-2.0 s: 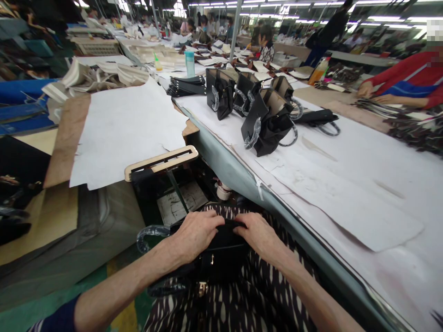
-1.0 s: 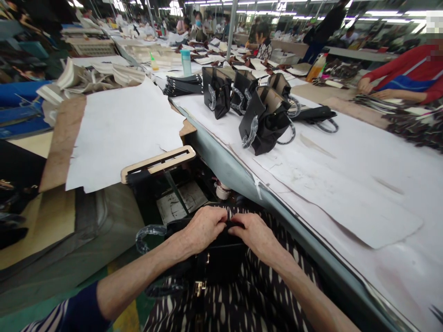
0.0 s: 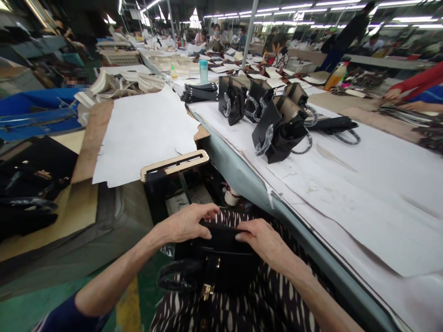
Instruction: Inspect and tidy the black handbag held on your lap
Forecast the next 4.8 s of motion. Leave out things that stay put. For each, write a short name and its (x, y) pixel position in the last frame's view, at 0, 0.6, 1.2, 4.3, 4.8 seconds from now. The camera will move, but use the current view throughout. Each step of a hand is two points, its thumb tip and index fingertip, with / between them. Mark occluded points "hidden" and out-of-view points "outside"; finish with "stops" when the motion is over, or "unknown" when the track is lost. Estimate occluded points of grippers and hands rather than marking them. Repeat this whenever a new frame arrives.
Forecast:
left hand: (209, 235)/(222, 217) (197, 233)/(204, 224) (201, 225)/(205, 225) unknown

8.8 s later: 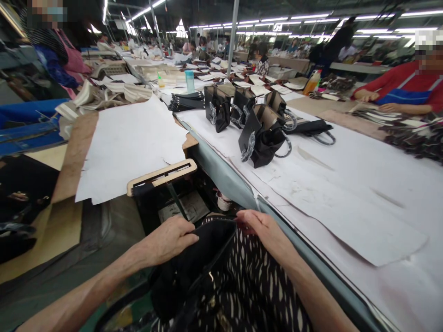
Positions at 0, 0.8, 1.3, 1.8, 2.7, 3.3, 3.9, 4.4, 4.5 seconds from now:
black handbag with wrapped handles: (194, 269) (210, 266) (215, 270) (217, 261) (214, 283) (235, 237) (210, 265) (222, 269) (222, 265)
left hand: (197, 237)/(185, 250) (205, 241)/(204, 245) (217, 228)/(214, 235) (216, 217)/(212, 225) (226, 218)/(226, 222) (192, 225)/(195, 208) (178, 240)/(197, 208) (184, 235)/(197, 215) (187, 230)/(198, 211)
right hand: (243, 215)/(233, 219) (240, 221)/(237, 226) (239, 227)/(236, 235) (233, 212)/(232, 222) (211, 256)/(215, 227) (281, 222)/(256, 226) unknown

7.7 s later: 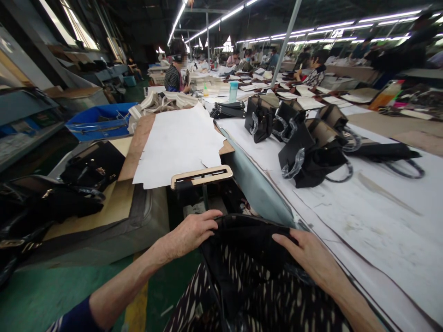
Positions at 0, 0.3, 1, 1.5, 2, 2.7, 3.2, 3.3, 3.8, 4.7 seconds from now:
black handbag with wrapped handles: (239, 254) (240, 252) (243, 247) (243, 248) (245, 249) (245, 247) (247, 245) (249, 244) (249, 242) (245, 241)
left hand: (212, 232)/(218, 236) (216, 228)/(215, 232) (226, 226)/(238, 211) (234, 235)/(238, 232) (238, 232)/(239, 232) (243, 231)/(239, 233) (243, 221)/(239, 227) (244, 219)/(241, 226) (244, 216)/(230, 223) (243, 216)/(227, 219)
right hand: (275, 233)/(281, 246) (276, 234)/(280, 246) (278, 239)/(286, 254) (282, 240)/(286, 246) (284, 239)/(273, 235) (280, 233)/(272, 230) (282, 231)/(270, 228) (284, 232)/(272, 229) (280, 225)/(283, 240) (276, 222)/(281, 237)

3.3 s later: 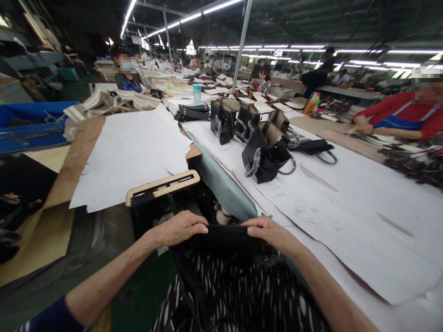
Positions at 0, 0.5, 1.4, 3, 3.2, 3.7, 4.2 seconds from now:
black handbag with wrapped handles: (216, 253) (215, 251) (212, 250) (204, 256) (204, 258) (204, 261) (203, 262)
left hand: (209, 227)/(207, 234) (209, 224)/(196, 235) (209, 223)/(192, 231) (205, 238)/(203, 236) (200, 243)/(200, 235) (197, 234)/(197, 242) (194, 239)/(194, 245)
right hand: (247, 231)/(237, 231) (243, 225)/(248, 238) (240, 222)/(246, 236) (210, 230)/(217, 236) (210, 230)/(216, 236) (205, 234)/(212, 238) (201, 236)/(206, 241)

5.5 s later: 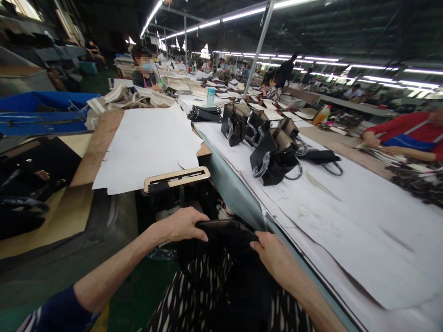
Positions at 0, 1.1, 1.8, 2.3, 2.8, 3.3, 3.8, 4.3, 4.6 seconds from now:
black handbag with wrapped handles: (232, 258) (230, 256) (230, 256) (223, 251) (221, 232) (219, 276) (226, 285) (226, 287) (227, 289)
left hand: (206, 236)/(205, 232) (224, 224)/(230, 221) (228, 222)/(231, 225) (199, 234)/(204, 223) (203, 216)/(209, 211) (207, 257)/(216, 248) (219, 249)/(225, 243) (217, 249)/(225, 248) (219, 252)/(224, 250)
right hand: (255, 242)/(255, 248) (239, 223)/(240, 227) (239, 223)/(235, 220) (240, 220)/(240, 224) (240, 212)/(242, 220) (250, 257)/(253, 268) (259, 270)/(259, 279) (259, 271)/(259, 281) (259, 272)/(261, 284)

